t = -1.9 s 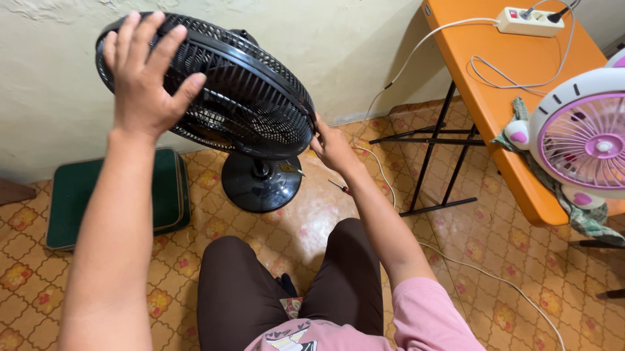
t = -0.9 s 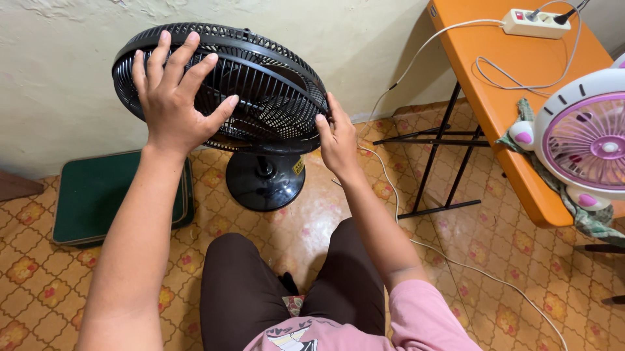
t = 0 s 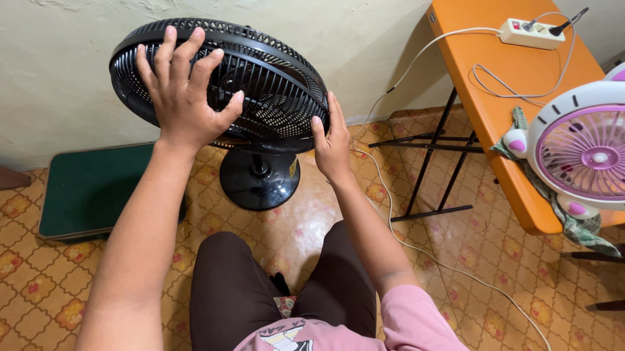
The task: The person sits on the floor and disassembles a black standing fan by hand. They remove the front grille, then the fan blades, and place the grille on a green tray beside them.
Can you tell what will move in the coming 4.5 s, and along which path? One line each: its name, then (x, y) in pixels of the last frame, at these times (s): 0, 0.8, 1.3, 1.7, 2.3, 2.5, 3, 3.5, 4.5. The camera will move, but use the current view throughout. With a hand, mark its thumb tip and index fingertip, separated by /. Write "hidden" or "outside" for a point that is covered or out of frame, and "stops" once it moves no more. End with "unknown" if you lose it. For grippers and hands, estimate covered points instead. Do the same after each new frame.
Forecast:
black standing fan: (239, 107) (235, 109) (241, 107) (245, 109) (251, 103) (255, 106) (249, 106) stops
black front fan grille: (219, 99) (216, 102) (231, 107) (242, 111) (268, 109) (274, 113) (273, 119) (276, 119) (274, 107)
left hand: (238, 93)/(219, 57) (234, 97)/(212, 54) (154, 58)/(137, 25) (166, 86)/(152, 59) (194, 99)/(183, 77) (198, 95)/(187, 80) (200, 108)/(186, 87) (201, 96)/(194, 84) (201, 109)/(196, 87)
right hand: (315, 117)/(331, 93) (291, 122)/(315, 100) (306, 122)/(324, 94) (275, 94)/(304, 63) (207, 90)/(233, 61) (213, 99)/(235, 74) (217, 101)/(229, 85) (226, 98)/(237, 83) (237, 81)/(233, 68)

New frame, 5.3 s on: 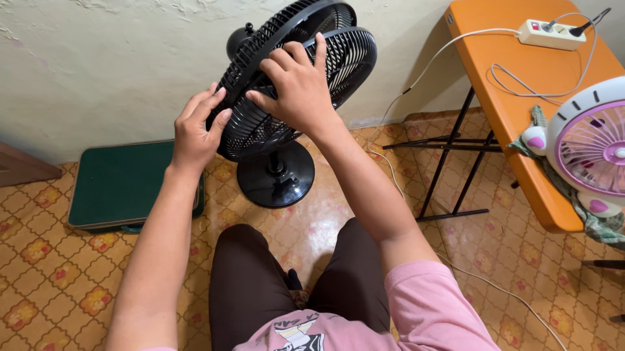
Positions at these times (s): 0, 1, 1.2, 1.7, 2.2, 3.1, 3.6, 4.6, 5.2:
black front fan grille: (301, 96) (302, 95) (303, 96) (306, 105) (306, 111) (321, 99) (319, 95) (318, 103) (323, 94)
left hand: (228, 110)/(222, 90) (238, 108)/(232, 91) (225, 102)/(221, 87) (235, 107)/(224, 78) (224, 119)/(209, 90) (238, 137)/(223, 97) (241, 142)/(228, 94) (242, 145)/(212, 110) (242, 159)/(216, 120)
right hand: (252, 97)/(266, 66) (259, 88)/(263, 72) (260, 95)/(266, 82) (278, 98)/(281, 84) (267, 114)/(274, 99) (250, 154)/(261, 132) (252, 134)/(276, 126) (248, 167)/(250, 144) (261, 158)/(263, 132)

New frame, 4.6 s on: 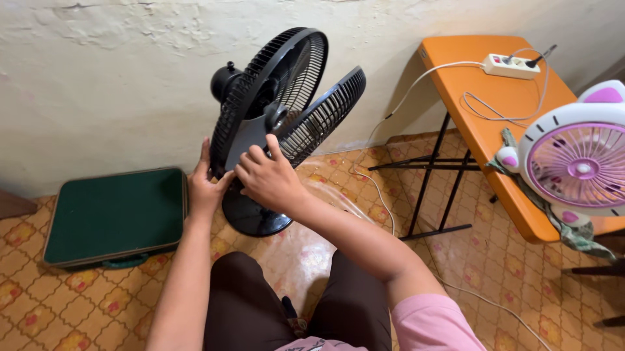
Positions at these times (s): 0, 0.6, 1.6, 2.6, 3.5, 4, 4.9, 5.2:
black standing fan: (262, 117) (263, 116) (260, 118) (254, 123) (249, 128) (249, 131) (249, 121) (256, 116)
black front fan grille: (311, 129) (315, 121) (302, 116) (258, 141) (262, 143) (259, 146) (255, 136) (261, 127)
left hand: (236, 170)/(207, 137) (236, 183)/(210, 146) (227, 185)/(205, 137) (184, 172)/(162, 131) (170, 166)/(156, 140) (173, 169)/(149, 141) (172, 164)/(165, 163) (171, 156)/(169, 158)
right hand: (244, 190)/(246, 169) (257, 181)/(258, 157) (246, 175)/(242, 148) (287, 130)/(300, 86) (275, 163)/(273, 159) (337, 130)/(325, 121) (346, 122)/(329, 114) (357, 120)/(340, 111)

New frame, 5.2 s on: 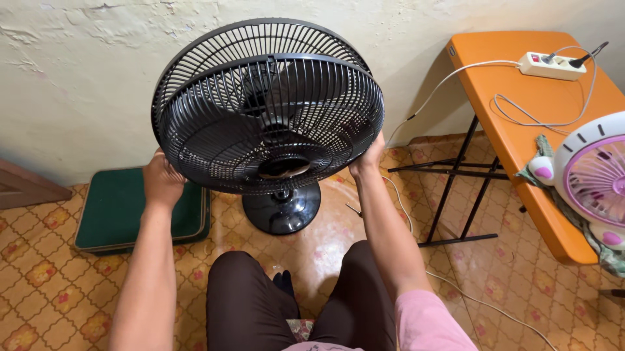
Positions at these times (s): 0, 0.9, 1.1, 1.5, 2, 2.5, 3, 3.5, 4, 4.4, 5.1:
black standing fan: (269, 115) (286, 124) (285, 123) (284, 125) (283, 123) (284, 126) (285, 124) (290, 119) (285, 120) (285, 120) (278, 122)
black front fan grille: (272, 127) (298, 149) (295, 127) (294, 138) (287, 134) (289, 138) (287, 137) (288, 137) (291, 136) (295, 145) (290, 143)
left hand: (183, 155)/(180, 157) (209, 165)/(204, 154) (207, 162)/(206, 152) (199, 154)/(201, 143) (201, 157)/(205, 148) (204, 163)/(209, 153) (205, 171)/(205, 141) (212, 147)/(209, 100) (218, 130)/(219, 114) (220, 151)/(221, 133) (216, 172)/(209, 161)
right hand: (375, 121)/(357, 112) (390, 133)/(372, 124) (381, 130)/(366, 132) (397, 120)/(409, 98) (368, 106)/(369, 83) (372, 105)/(372, 93) (369, 114)/(372, 101) (372, 117)/(377, 107) (371, 112)/(373, 103) (274, 137)/(282, 103) (265, 130)/(286, 105)

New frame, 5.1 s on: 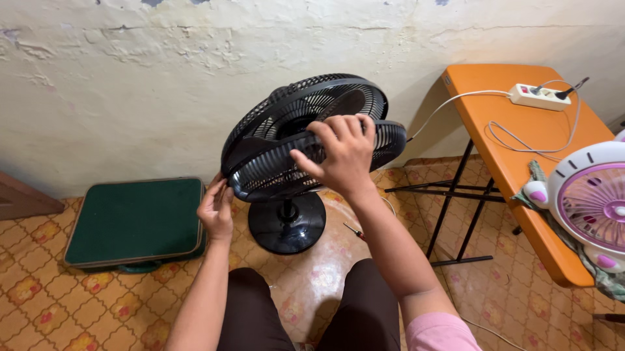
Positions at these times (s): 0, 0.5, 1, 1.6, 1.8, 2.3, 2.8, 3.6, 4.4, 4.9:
black front fan grille: (314, 163) (314, 159) (327, 141) (344, 133) (348, 132) (358, 131) (358, 139) (350, 133) stops
left hand: (230, 188)/(224, 177) (229, 195)/(226, 183) (241, 196)/(235, 183) (270, 204)/(263, 198) (277, 205)/(271, 199) (293, 202)/(274, 186) (289, 200)/(270, 180) (279, 198)/(261, 159) (280, 196)/(252, 164) (283, 199)/(267, 168)
right hand: (292, 150)/(313, 128) (292, 156)/(285, 132) (246, 179)/(247, 164) (279, 192)/(284, 181) (288, 194)/(293, 183) (299, 196)/(305, 188) (298, 205)/(296, 194) (286, 192)/(287, 187) (280, 193)/(287, 179) (289, 194)/(282, 183)

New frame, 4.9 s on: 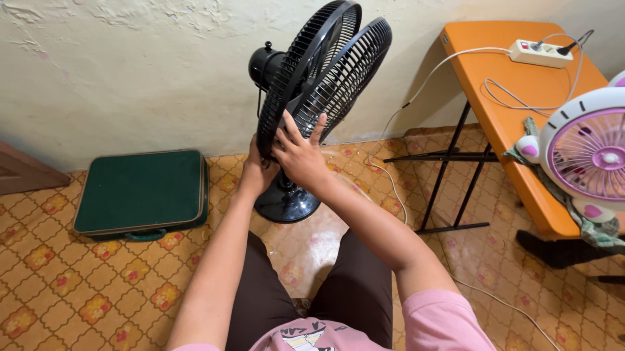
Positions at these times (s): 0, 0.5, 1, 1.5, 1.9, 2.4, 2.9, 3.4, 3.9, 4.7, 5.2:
right hand: (281, 152)/(273, 142) (284, 161)/(279, 151) (282, 160)/(278, 143) (277, 152)/(281, 148) (268, 151)/(273, 137) (272, 160)/(269, 128) (267, 156)/(268, 130) (267, 161)/(268, 131) (264, 157)/(268, 129) (265, 161)/(264, 123) (266, 152)/(265, 125)

